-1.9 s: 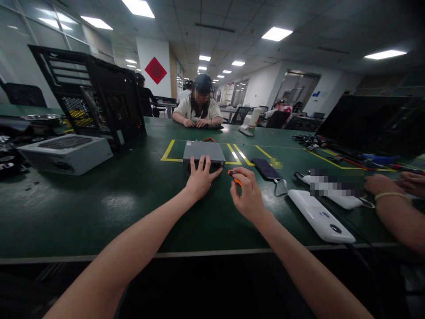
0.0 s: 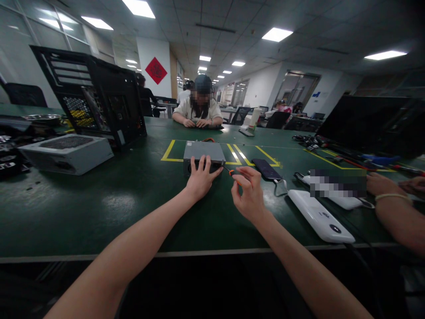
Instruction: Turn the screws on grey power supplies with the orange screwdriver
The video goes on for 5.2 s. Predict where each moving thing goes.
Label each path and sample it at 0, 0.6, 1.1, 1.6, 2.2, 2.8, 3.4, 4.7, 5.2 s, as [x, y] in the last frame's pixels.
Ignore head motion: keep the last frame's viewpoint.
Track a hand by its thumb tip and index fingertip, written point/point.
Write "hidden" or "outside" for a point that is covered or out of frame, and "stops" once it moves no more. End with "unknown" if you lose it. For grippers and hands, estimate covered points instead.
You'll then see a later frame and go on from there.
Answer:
orange and black screwdriver: [234, 176] [235, 179] [236, 176] [234, 177] [234, 178] [228, 178] [229, 176] [261, 168] [239, 186]
left hand: [213, 178]/[223, 167] [213, 178]/[223, 167] [213, 178]/[223, 167] [213, 178]/[223, 167] [213, 178]/[222, 167] [214, 178]/[222, 167] [213, 178]/[222, 167] [211, 176]/[218, 161] [209, 182]/[214, 166]
right hand: [236, 184]/[232, 175] [235, 183]/[235, 172] [237, 183]/[237, 172] [236, 184]/[231, 176] [235, 185]/[230, 179] [231, 186]/[225, 182] [232, 184]/[226, 180] [259, 167]/[269, 162] [224, 174]/[228, 171]

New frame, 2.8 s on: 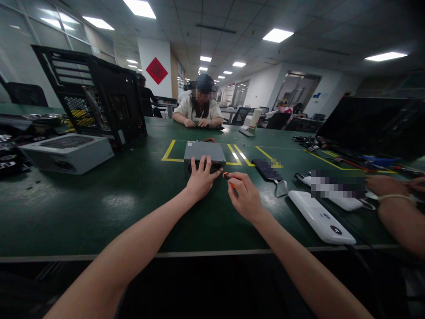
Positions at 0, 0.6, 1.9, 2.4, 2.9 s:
orange and black screwdriver: [228, 178] [230, 176] [262, 168] [239, 186] [234, 188]
left hand: [215, 178]/[223, 168] [214, 178]/[223, 168] [212, 176]/[219, 161] [210, 182]/[214, 166] [207, 173]/[210, 163]
right hand: [231, 187]/[226, 182] [232, 185]/[227, 181] [260, 168]/[270, 162] [224, 174]/[229, 171] [219, 174]/[223, 174]

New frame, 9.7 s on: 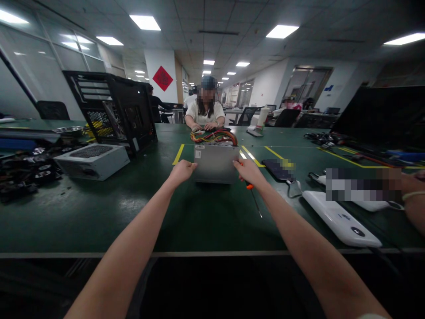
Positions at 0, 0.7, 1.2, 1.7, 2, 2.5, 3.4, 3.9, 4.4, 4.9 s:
orange and black screwdriver: [248, 182] [246, 183] [242, 183] [239, 182] [240, 180] [251, 173] [228, 169] [229, 173] [231, 188] [230, 191]
left hand: [196, 165]/[192, 175] [193, 161]/[195, 168] [192, 159]/[191, 169] [193, 156]/[192, 168] [190, 156]/[193, 162] [217, 174]/[221, 177] [201, 176]/[207, 175] [205, 187]/[208, 186] [208, 183]/[210, 181] [209, 185]/[212, 183]
right hand: [234, 163]/[232, 167] [233, 166]/[232, 156] [232, 163]/[231, 158] [231, 160]/[228, 157] [234, 157]/[230, 158] [259, 153]/[254, 157] [223, 170]/[223, 164] [226, 176]/[225, 167] [229, 192]/[228, 184] [227, 196]/[226, 188]

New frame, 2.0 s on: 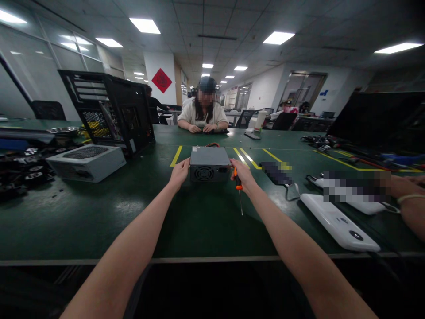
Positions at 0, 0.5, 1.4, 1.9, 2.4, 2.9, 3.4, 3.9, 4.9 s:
orange and black screwdriver: [238, 183] [249, 175] [226, 171] [227, 175] [229, 190] [228, 194] [223, 197] [213, 207] [212, 203]
left hand: [188, 158]/[191, 164] [215, 176]/[219, 179] [199, 178]/[205, 177] [203, 189]/[206, 189] [205, 185]/[207, 184] [207, 187]/[209, 186] [208, 186]/[210, 186] [206, 185]/[209, 186] [206, 179]/[208, 185]
right hand: [232, 159]/[228, 160] [258, 155]/[253, 159] [221, 172]/[221, 166] [224, 178]/[223, 169] [227, 195]/[226, 187] [225, 199]/[223, 190] [221, 202]/[218, 195] [211, 212]/[206, 213] [209, 216]/[206, 216]

